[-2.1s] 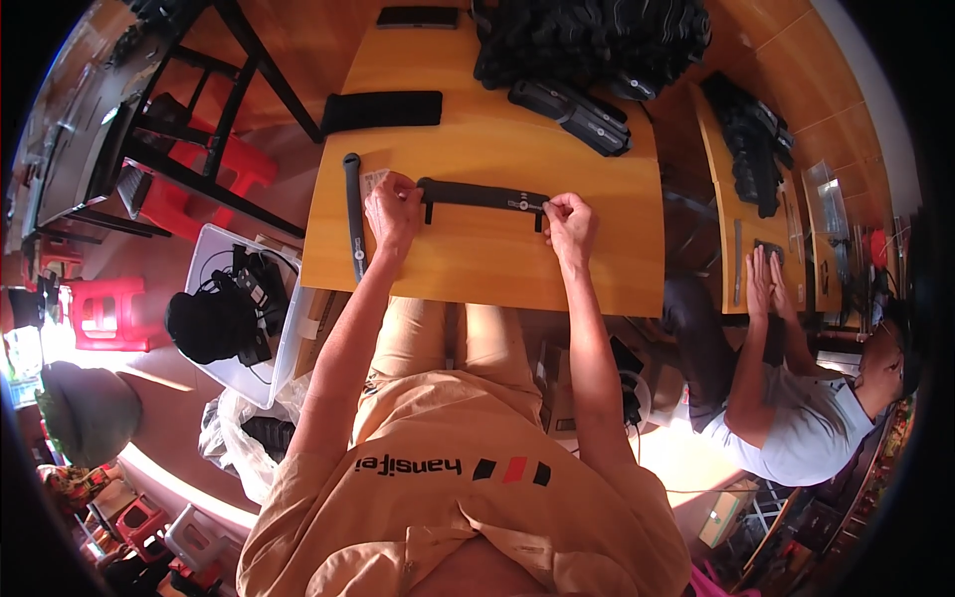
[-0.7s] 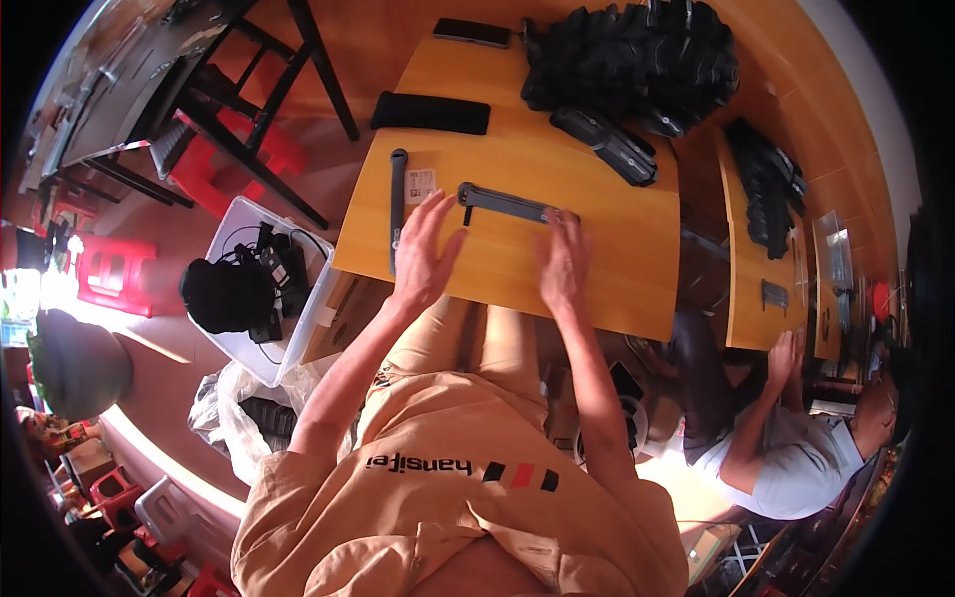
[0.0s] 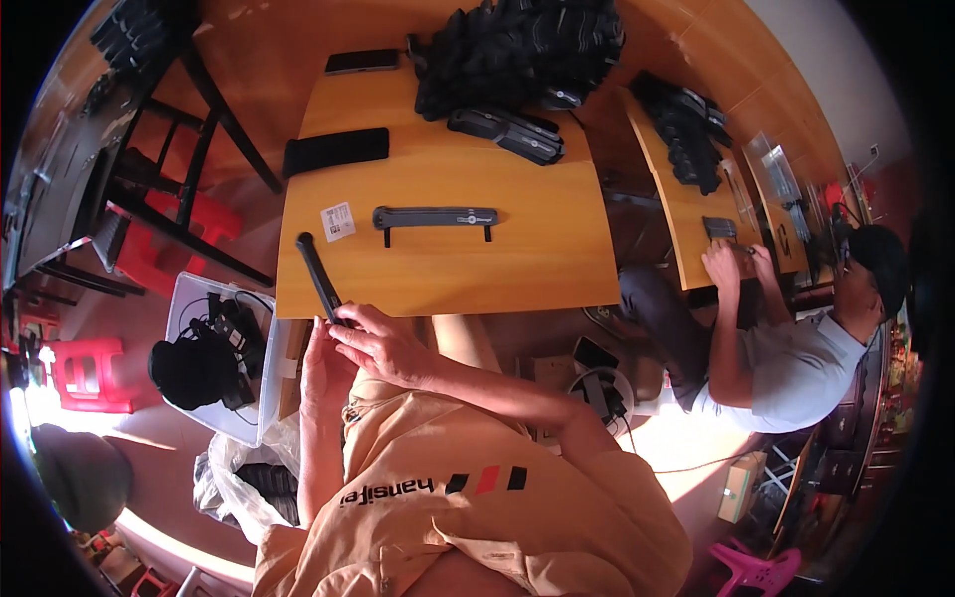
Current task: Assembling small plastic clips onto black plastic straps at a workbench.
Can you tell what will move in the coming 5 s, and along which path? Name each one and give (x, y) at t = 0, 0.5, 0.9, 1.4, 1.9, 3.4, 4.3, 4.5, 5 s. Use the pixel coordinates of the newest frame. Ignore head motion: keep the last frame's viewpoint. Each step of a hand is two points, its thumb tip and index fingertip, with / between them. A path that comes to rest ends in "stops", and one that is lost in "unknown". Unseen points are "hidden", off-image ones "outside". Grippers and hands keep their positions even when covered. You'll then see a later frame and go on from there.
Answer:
bundle of black plastic straps: (322, 282) (329, 278) (339, 279) (344, 262) (366, 280) (361, 307) (321, 250) stops
black plastic strap with logo: hidden hidden hidden hidden hidden (544, 217) (513, 244) (445, 305) (454, 267)
left hand: (316, 320)/(338, 306) (348, 315)/(359, 302) (361, 318)/(368, 305) (367, 296)/(381, 298) (384, 312)/(372, 328) (253, 340)/(244, 376) (312, 304)/(326, 324) (426, 315)/(416, 269) (405, 283)/(406, 291)
right hand: (342, 345)/(331, 328) (378, 337)/(372, 322) (389, 334)/(381, 328) (396, 315)/(390, 310) (397, 310)/(390, 307) (622, 186)/(622, 203) (588, 242)/(581, 224) (521, 294)/(508, 287) (517, 258)/(515, 249)

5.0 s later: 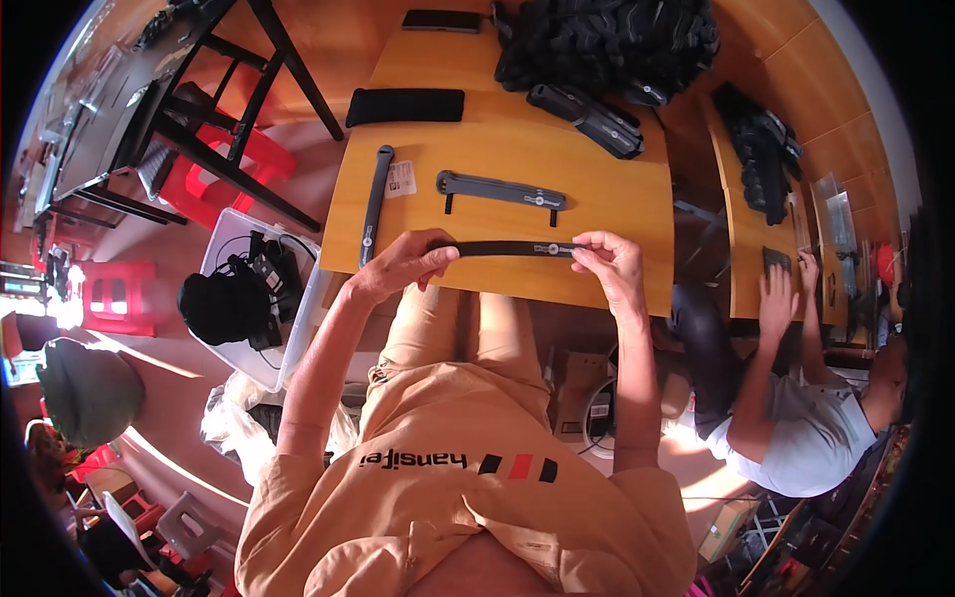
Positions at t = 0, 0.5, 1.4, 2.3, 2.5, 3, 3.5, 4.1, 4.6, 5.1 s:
black plastic strap with logo: (510, 248) (502, 210) (501, 197) stops
left hand: (457, 256)/(457, 263) (440, 199)/(440, 200) (437, 186)/(434, 185) stops
right hand: (576, 250)/(576, 241) (567, 217)/(568, 210) (562, 207)/(567, 204) stops

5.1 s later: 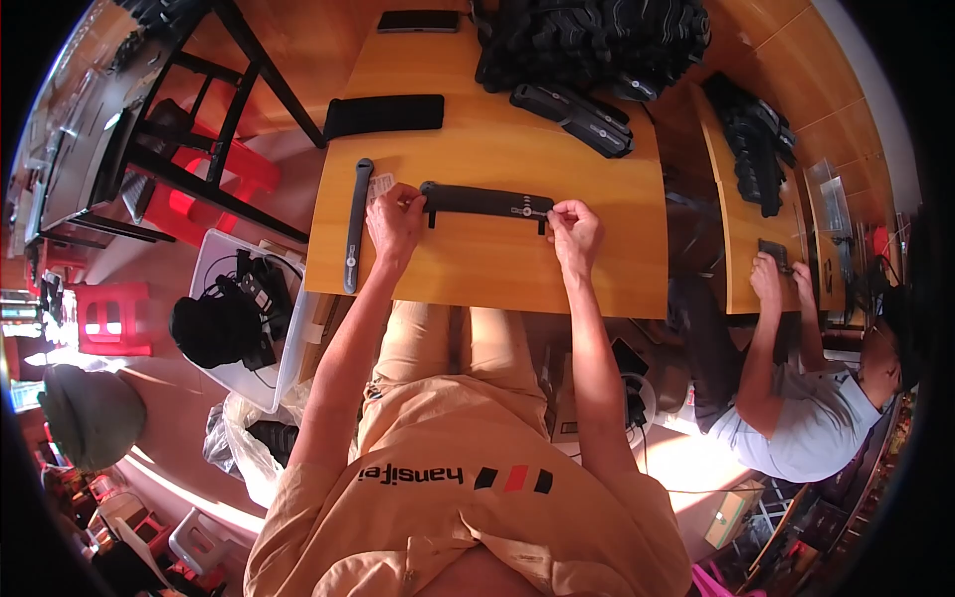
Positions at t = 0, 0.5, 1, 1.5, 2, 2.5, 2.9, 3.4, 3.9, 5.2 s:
bundle of black plastic straps: (357, 224) (357, 224) (357, 224) (357, 224) (356, 230) (358, 236) (368, 268) (412, 241) (393, 251) (415, 345)
left hand: (421, 197)/(415, 195) (420, 197)/(414, 195) (437, 205)/(419, 176) (435, 217)/(402, 175) (310, 299)/(329, 295) (325, 300)/(351, 300) (389, 306)/(407, 297) (437, 290)/(451, 282) (434, 298)/(445, 289) (403, 366)/(399, 381)
right hand: (551, 209)/(554, 210) (551, 208)/(553, 210) (550, 207)/(556, 193) (501, 233)/(525, 192) (369, 295)/(356, 273) (363, 305)/(347, 284) (422, 340)/(419, 321) (478, 322)/(470, 315) (470, 322)/(464, 314) (427, 358)/(420, 364)

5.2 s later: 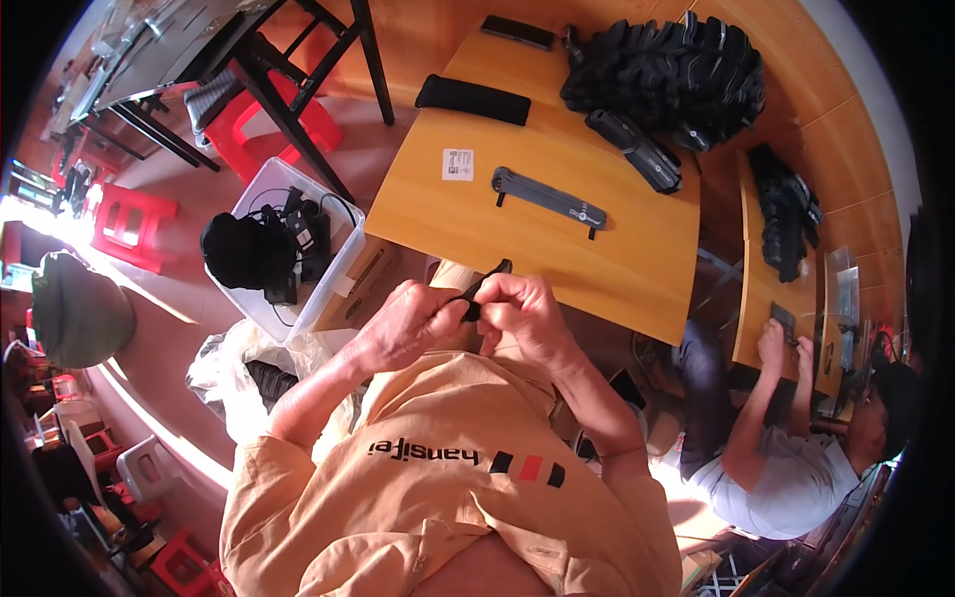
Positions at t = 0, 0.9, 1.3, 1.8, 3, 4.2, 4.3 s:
bundle of black plastic straps: (480, 287) (466, 282) (357, 187) (422, 188) (435, 178) stops
black plastic strap with logo: hidden (585, 277) (701, 329) (601, 314) (543, 242) (545, 211) (546, 210)
left hand: (462, 304)/(448, 324) (398, 275)/(371, 309) (293, 214)/(290, 247) (399, 232)/(419, 255) (488, 224)/(482, 225) (492, 187)/(490, 185) (492, 186)/(490, 184)
right hand: (483, 306)/(475, 310) (643, 270)/(642, 300) (756, 297)/(750, 318) (674, 315)/(668, 302) (601, 254)/(605, 255) (603, 231)/(607, 230) (602, 230)/(606, 229)

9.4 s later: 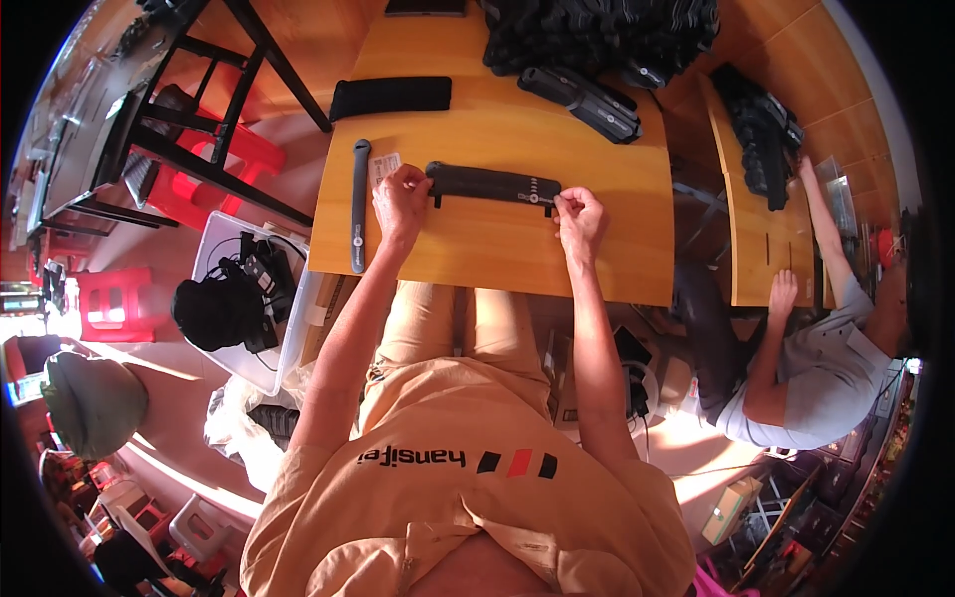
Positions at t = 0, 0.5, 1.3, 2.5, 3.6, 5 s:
bundle of black plastic straps: (358, 204) (358, 204) (358, 204) (394, 239) (410, 229) (434, 228)
left hand: (427, 182)/(421, 182) (476, 227)/(455, 173) (459, 231)/(428, 175) (408, 279)/(425, 272) (431, 276)/(431, 281) (409, 303)/(408, 320)
right hand: (559, 195)/(561, 199) (568, 208)/(577, 189) (531, 231)/(553, 189) (430, 320)/(430, 279) (466, 304)/(458, 302) (441, 272)/(433, 275)

